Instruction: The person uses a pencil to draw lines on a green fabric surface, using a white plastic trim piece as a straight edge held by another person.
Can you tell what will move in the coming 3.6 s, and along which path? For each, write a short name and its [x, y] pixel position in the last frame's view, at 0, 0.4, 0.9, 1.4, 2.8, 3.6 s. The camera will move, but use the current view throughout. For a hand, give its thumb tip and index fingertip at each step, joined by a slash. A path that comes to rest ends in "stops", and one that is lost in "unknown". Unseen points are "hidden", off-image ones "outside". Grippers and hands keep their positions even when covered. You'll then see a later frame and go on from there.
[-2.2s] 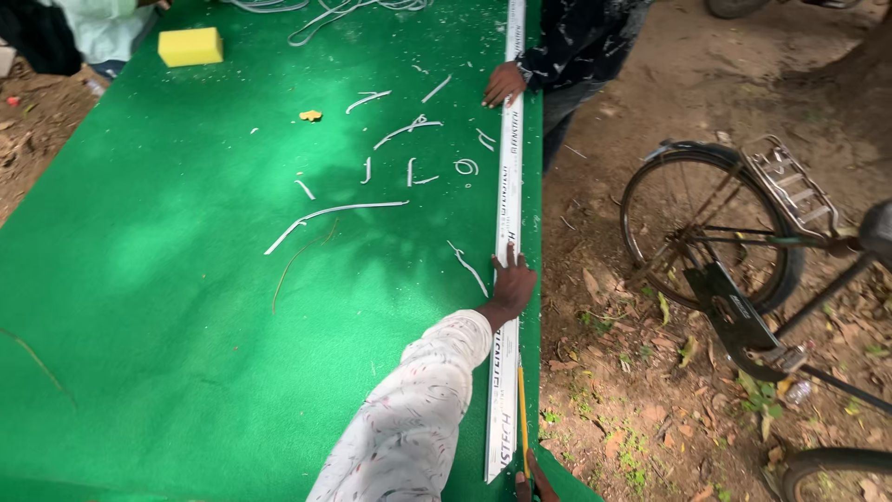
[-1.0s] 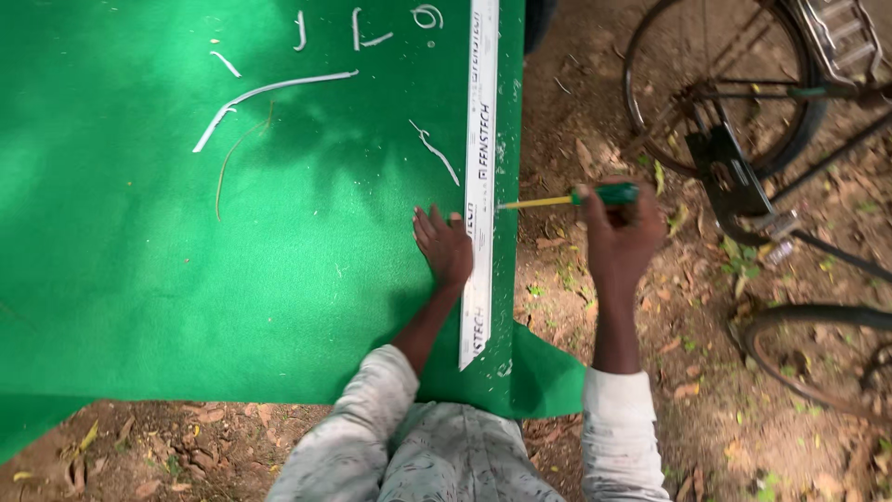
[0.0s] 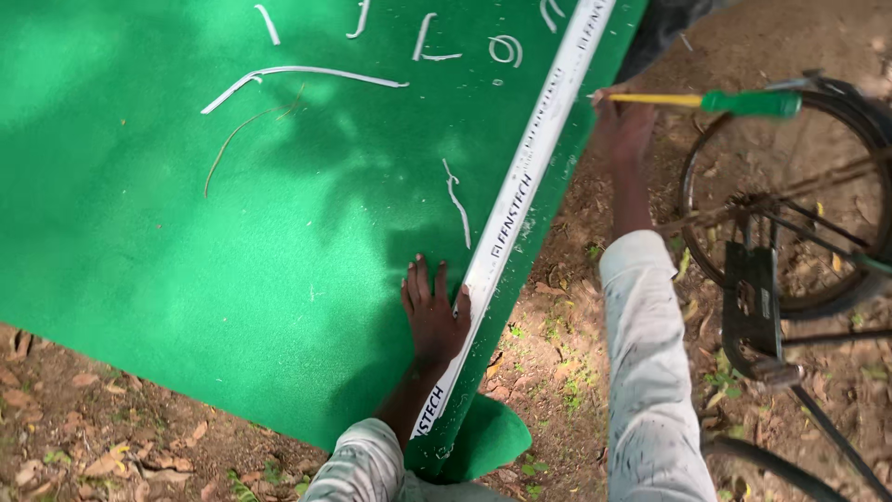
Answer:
yellow screwdriver with green handle: [694, 100] [694, 55] [681, 79] [677, 142] [648, 172] [575, 143]
right hand: [601, 93]/[613, 96] [592, 88]/[609, 86] [587, 91]/[602, 92] [563, 160]/[569, 162] [552, 181]/[561, 184] [545, 182]/[551, 168]

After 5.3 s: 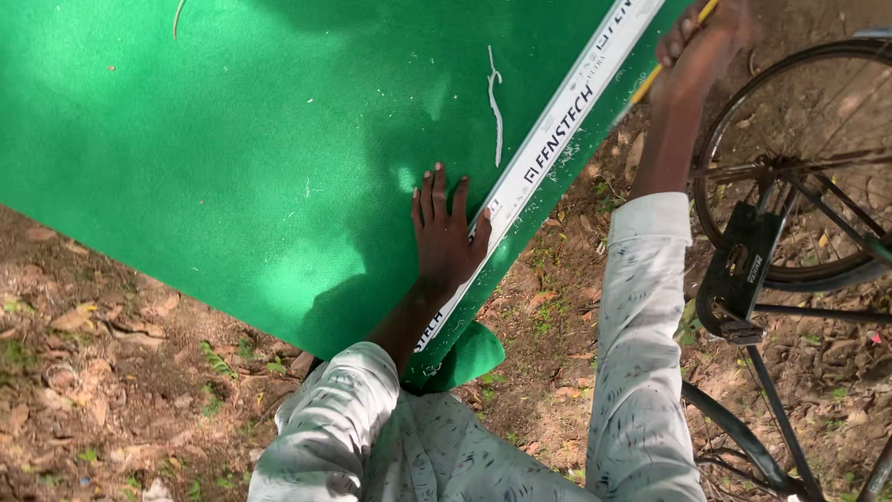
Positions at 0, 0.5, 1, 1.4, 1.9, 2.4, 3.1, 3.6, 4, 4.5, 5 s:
yellow screwdriver with green handle: [679, 45] [655, 48] [634, 51] [609, 67] [608, 66] [608, 64] [574, 176] [559, 353] [633, 362] [619, 380] [582, 441]
left hand: [484, 210]/[463, 176] [489, 208]/[468, 174] [488, 205]/[466, 170] [487, 203]/[463, 168] [487, 202]/[463, 167] [489, 201]/[465, 166] [488, 189]/[465, 157] [509, 305]/[518, 281] [502, 350]/[497, 351] [488, 332]/[486, 329] [389, 155]/[411, 117]

